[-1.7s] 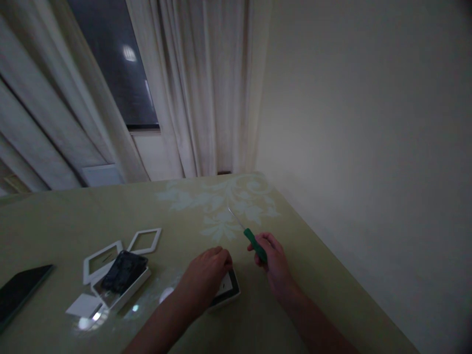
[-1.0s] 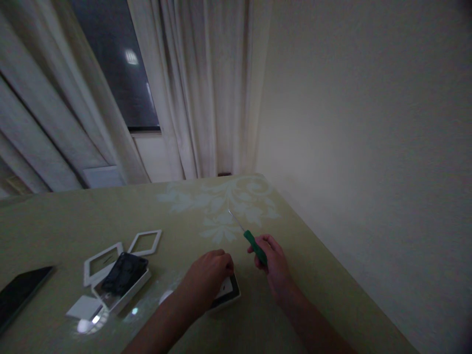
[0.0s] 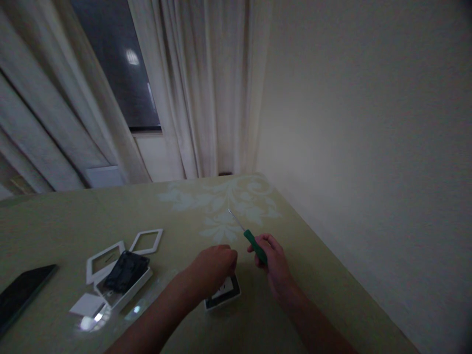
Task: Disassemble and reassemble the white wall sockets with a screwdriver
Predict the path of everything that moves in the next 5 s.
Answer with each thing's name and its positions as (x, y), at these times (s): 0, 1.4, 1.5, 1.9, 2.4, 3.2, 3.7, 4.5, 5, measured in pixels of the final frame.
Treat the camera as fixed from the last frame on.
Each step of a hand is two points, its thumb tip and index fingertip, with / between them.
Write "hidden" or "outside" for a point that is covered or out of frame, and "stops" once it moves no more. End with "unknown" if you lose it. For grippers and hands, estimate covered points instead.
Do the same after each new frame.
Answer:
green-handled screwdriver: (249, 236) (223, 243) (219, 241) stops
white five-hole wall socket with dark rim and back box: (222, 288) (210, 292) stops
left hand: (226, 270)/(232, 273) (206, 313)/(206, 268) stops
right hand: (255, 235)/(257, 243) (218, 230)/(214, 218) (213, 233)/(208, 221) (211, 235)/(206, 223) (212, 231)/(209, 221) (215, 227)/(212, 216) (217, 225)/(216, 214) (215, 227)/(212, 217) (217, 225)/(215, 215)

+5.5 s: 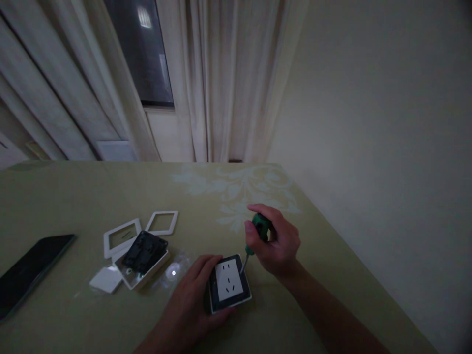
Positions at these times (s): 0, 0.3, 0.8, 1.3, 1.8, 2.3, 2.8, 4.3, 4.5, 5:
green-handled screwdriver: (255, 240) (256, 240) (241, 248) (240, 244) (237, 246) (235, 245) (233, 244) (232, 250) (240, 246) (239, 244)
white five-hole wall socket with dark rim and back box: (229, 282) (230, 282) (228, 282) (222, 274) stops
left hand: (223, 303)/(225, 259) (223, 303)/(225, 259) (224, 304)/(225, 259) (219, 294)/(218, 254) stops
right hand: (249, 222)/(248, 210) (247, 231)/(246, 221) (242, 249)/(225, 228) (232, 246)/(223, 222) (234, 241)/(221, 223) (234, 240)/(220, 213) (232, 241)/(219, 213) (235, 245)/(215, 219) (230, 243)/(225, 219) (235, 236)/(225, 216)

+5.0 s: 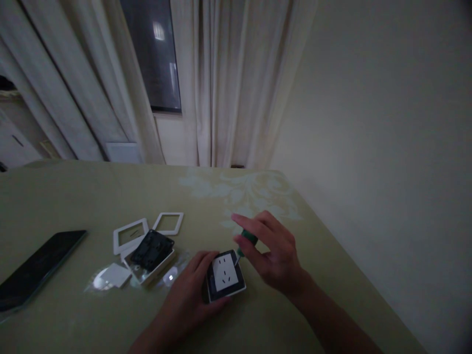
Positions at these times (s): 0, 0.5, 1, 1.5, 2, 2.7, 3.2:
right hand: (242, 235)/(233, 217) (242, 241)/(230, 213) (234, 240)/(233, 216) (242, 237)/(230, 218) (239, 242)/(229, 213) (238, 238)/(231, 211) (232, 240)/(228, 212)

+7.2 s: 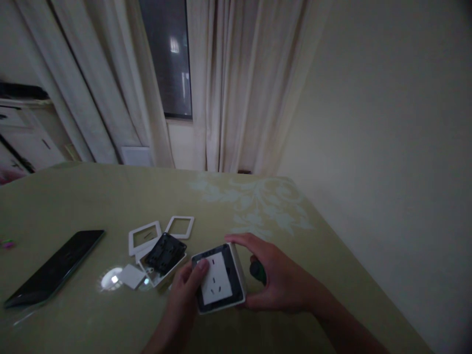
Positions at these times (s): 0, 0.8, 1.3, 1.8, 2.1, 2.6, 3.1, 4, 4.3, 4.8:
green-handled screwdriver: (258, 270) (254, 280) (254, 278) (249, 277) (243, 289) (233, 325) (245, 302) (247, 298) (254, 290) (246, 275)
white five-hole wall socket with dark rim and back box: (218, 278) (212, 284) (214, 282) (225, 290) (219, 297) hidden hidden (222, 304) (222, 304) (223, 295)
left hand: (210, 260)/(213, 268) (201, 265)/(203, 272) (202, 261)/(205, 273) (196, 258)/(191, 249) (190, 249)/(195, 254) (207, 265)/(224, 283) (217, 273)/(223, 277) (222, 282)/(219, 276) (219, 279)/(214, 280) (228, 315)/(229, 266)
right hand: (237, 311)/(224, 241) (238, 308)/(219, 250) (239, 306)/(219, 248) (243, 311)/(226, 263) (237, 324)/(227, 277) (213, 316)/(212, 298) (224, 289)/(219, 287) (226, 292)/(214, 286) (226, 289)/(218, 285) (234, 281)/(230, 279)

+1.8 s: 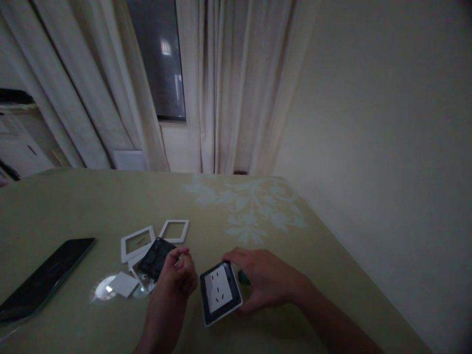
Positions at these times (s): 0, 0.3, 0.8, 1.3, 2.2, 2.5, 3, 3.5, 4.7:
green-handled screwdriver: (245, 278) (239, 291) (228, 328) (240, 304) (242, 299) (248, 290) (242, 276) (237, 289) (235, 297)
white five-hole wall socket with dark rim and back box: (221, 292) (215, 300) hidden hidden (216, 307) (216, 307) (218, 297) stops
left hand: (191, 261)/(186, 253) (183, 253)/(190, 258) (201, 268)/(219, 285) (211, 275)/(218, 279) (217, 285)/(213, 278) (213, 281)/(208, 283) (225, 318)/(225, 268) (223, 318)/(228, 273) (226, 313)/(226, 270)
right hand: (240, 312)/(221, 265) (233, 327)/(223, 279) (208, 319)/(207, 301) (219, 291)/(213, 290) (220, 294)/(208, 289) (220, 291)/(212, 287) (230, 282)/(226, 281) (229, 294)/(227, 289) (230, 300)/(225, 288)

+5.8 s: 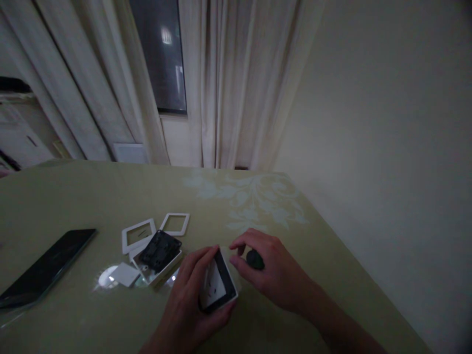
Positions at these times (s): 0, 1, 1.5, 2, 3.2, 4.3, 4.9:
green-handled screwdriver: (255, 260) (232, 293) (229, 293) (245, 276) (249, 284) (242, 287) (225, 296)
white five-hole wall socket with dark rim and back box: (218, 281) (214, 288) (213, 287) (215, 272) (206, 289) (220, 295) (217, 316)
right hand: (229, 264)/(228, 252) (213, 335)/(211, 244) (218, 321)/(208, 253) (220, 323)/(219, 242) (230, 320)/(214, 254) (233, 326)/(224, 273) (207, 287)/(203, 282)

